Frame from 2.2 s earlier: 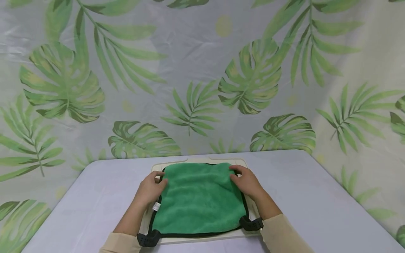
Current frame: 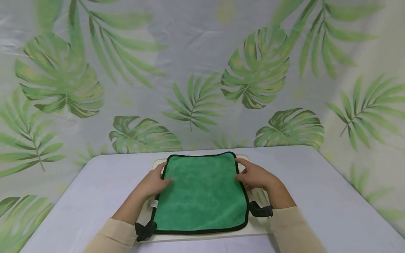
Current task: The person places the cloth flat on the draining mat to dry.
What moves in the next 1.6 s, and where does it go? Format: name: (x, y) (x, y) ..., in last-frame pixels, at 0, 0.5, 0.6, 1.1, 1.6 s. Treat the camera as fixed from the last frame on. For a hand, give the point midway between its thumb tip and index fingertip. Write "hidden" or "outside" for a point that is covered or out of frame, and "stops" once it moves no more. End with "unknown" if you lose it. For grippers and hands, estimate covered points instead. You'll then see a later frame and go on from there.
left hand: (172, 169) (167, 196) (167, 197) (170, 206) (168, 208)
right hand: (236, 168) (240, 183) (240, 183) (241, 191) (241, 194)

